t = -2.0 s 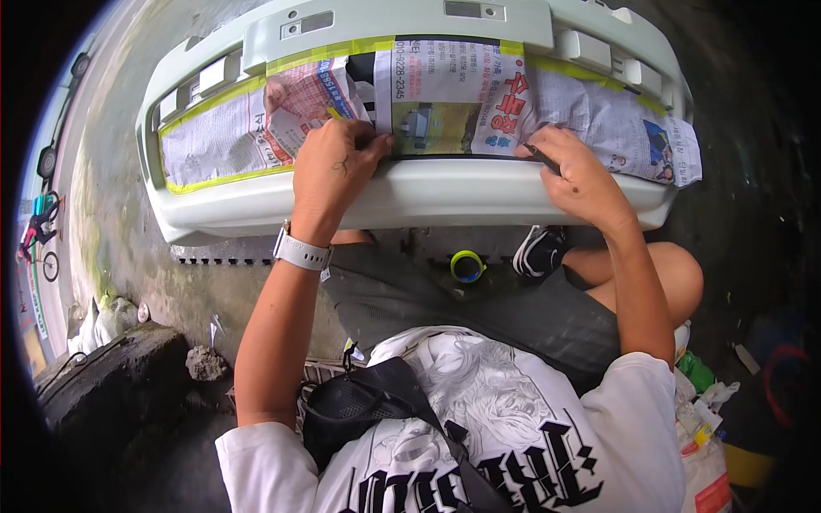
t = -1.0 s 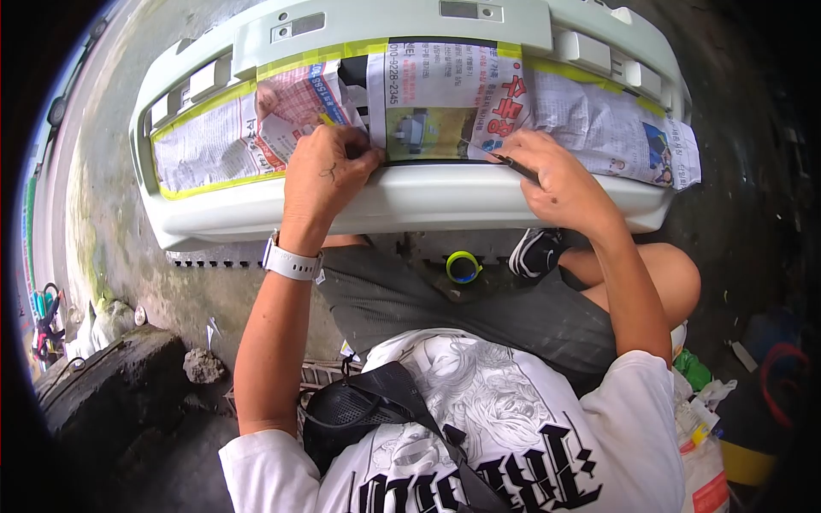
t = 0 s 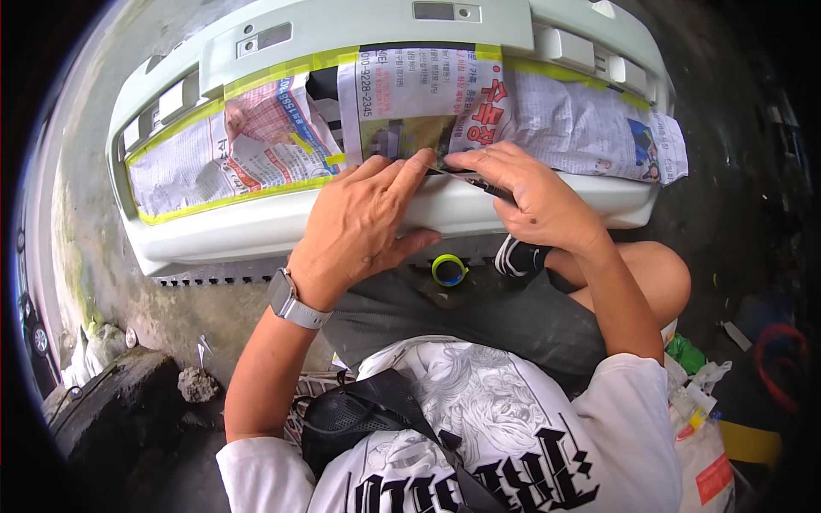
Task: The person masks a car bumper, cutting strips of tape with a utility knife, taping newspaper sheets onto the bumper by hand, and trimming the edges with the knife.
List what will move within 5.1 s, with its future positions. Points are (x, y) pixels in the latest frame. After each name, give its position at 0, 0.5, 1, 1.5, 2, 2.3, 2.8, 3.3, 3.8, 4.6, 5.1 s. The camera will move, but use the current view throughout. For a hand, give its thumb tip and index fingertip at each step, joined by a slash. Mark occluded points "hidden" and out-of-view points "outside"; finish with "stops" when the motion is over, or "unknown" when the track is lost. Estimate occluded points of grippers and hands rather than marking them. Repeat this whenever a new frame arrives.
black utility knife: (482, 185) (492, 186) (533, 187) (469, 272) (447, 262) (436, 257) (453, 253) (452, 287) (455, 286) (422, 288) (422, 273)
roll of yellow masking tape: (448, 269) (448, 269) (448, 269) (448, 269) (442, 277) (432, 278) (435, 284) (424, 294) (418, 308) (394, 328) (411, 289)
short strip of yellow tape: hidden hidden hidden hidden hidden hidden hidden hidden hidden (398, 280) (369, 275)
left hand: (428, 239)/(429, 154) (398, 243)/(402, 155) (394, 239)/(379, 154) (394, 233)/(384, 152) (397, 243)/(378, 157) (368, 288)/(351, 267) (437, 307)/(431, 289) (433, 308)/(423, 293) (419, 313)/(418, 310) (397, 311)/(389, 262) (377, 293)/(353, 254)
right hand: (507, 195)/(453, 161) (509, 198)/(471, 157) (541, 192)/(513, 156) (468, 278)/(465, 267) (441, 251)/(437, 239) (442, 267)/(445, 255) (445, 267)/(456, 280) (435, 294)/(443, 286) (440, 290)/(444, 288) (435, 294)/(438, 284) (418, 278)/(416, 263)

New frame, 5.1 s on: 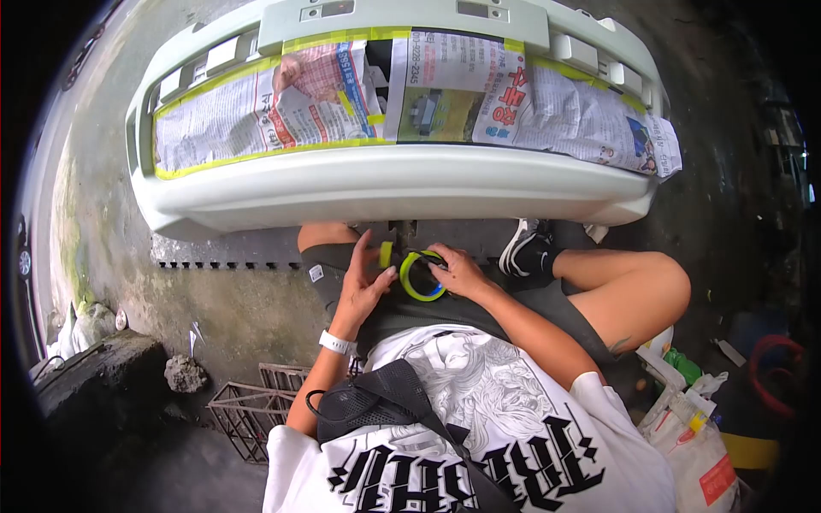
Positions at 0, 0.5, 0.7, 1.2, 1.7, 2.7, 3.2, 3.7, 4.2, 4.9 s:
roll of yellow masking tape: (422, 276) (442, 237) (442, 228) stops
short strip of yellow tape: (385, 254) (316, 241) (348, 194) (443, 128) (429, 129) (399, 136) stops
left hand: (392, 271)/(370, 233) (316, 258)/(295, 202) (344, 229)/(341, 152) (389, 192)/(383, 124) (378, 148)/(374, 117) (371, 176)/(374, 142) (367, 192)/(375, 141) (369, 194)/(383, 139) (374, 195)/(390, 142) (378, 195)/(391, 142)
right hand: (429, 266)/(428, 251) (440, 252)/(443, 239) (401, 266)/(407, 243) (459, 131)/(466, 133) (448, 130)/(457, 131) (421, 134)/(431, 137) stops

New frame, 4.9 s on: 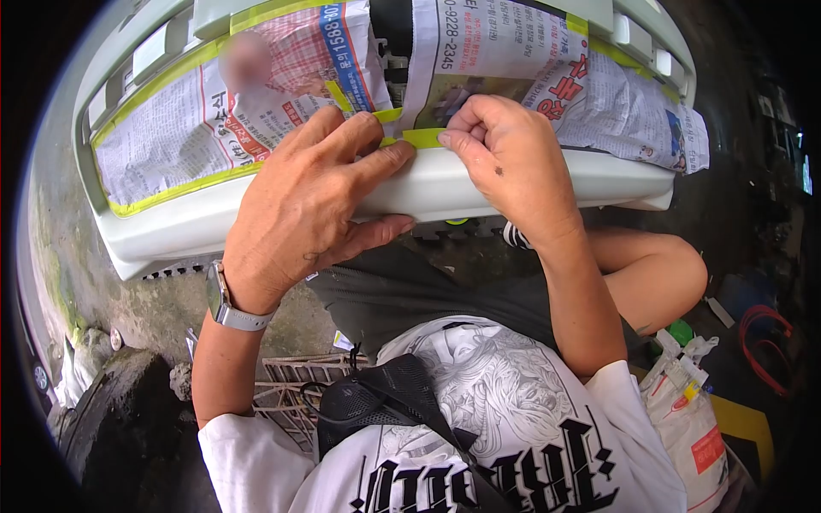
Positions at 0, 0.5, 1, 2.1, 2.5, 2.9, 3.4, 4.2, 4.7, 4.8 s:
short strip of yellow tape: (423, 139) (425, 139) (432, 139) (412, 143) (396, 145) (412, 142) (398, 147) (401, 143) (434, 140) (434, 140)
left hand: (396, 223)/(408, 150) (394, 224)/(409, 150) (388, 228)/(377, 159) (379, 219)/(334, 166) (374, 219)/(333, 163) (361, 214)/(328, 164) (342, 204)/(321, 163) (342, 204)/(317, 163) (350, 204)/(326, 171) (350, 203)/(326, 172)
right hand: (448, 136)/(462, 136) (454, 136)/(470, 131) (491, 166)/(476, 143) (419, 212)/(428, 148) (408, 211)/(420, 140) (424, 181)/(424, 134) (421, 149)/(416, 138) (444, 152)/(415, 141) (529, 153)/(513, 140) (557, 164)/(544, 148)

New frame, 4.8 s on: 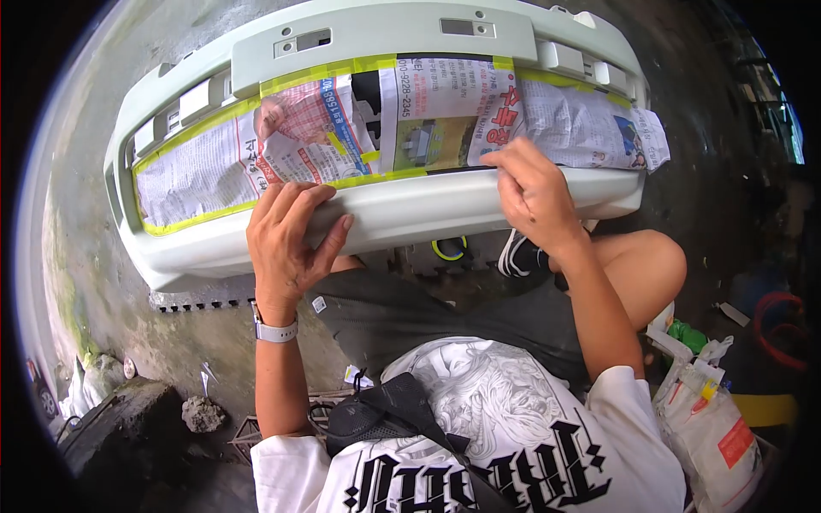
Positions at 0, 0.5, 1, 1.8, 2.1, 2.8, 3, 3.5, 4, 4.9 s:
black utility knife: hidden hidden hidden (568, 229) (587, 213) (581, 251) (569, 254) (541, 275) hidden hidden
roll of yellow masking tape: (449, 248) (452, 247) (441, 266) (509, 250) (524, 232) (521, 268) (505, 275) (476, 305) (491, 303) (535, 248)
short strip of yellow tape: hidden hidden hidden hidden hidden hidden hidden (531, 263) (544, 249) (496, 227)
left hand: (348, 219)/(330, 195) (352, 214)/(335, 192) (352, 215)/(334, 192) (516, 323)/(518, 290) (560, 304)/(558, 285) (539, 303)/(542, 286) (533, 303)/(553, 285) (522, 305)/(528, 252) (549, 308)/(515, 214) (501, 242)/(477, 180)
right hand: (505, 176)/(491, 165) (459, 255)/(473, 243) (449, 257)/(455, 251) (536, 253)/(547, 250) (558, 235)/(566, 226) (563, 253)/(578, 256) (555, 259)/(569, 258) (549, 285)/(554, 272) (535, 303)/(544, 275) (501, 272)/(500, 264)

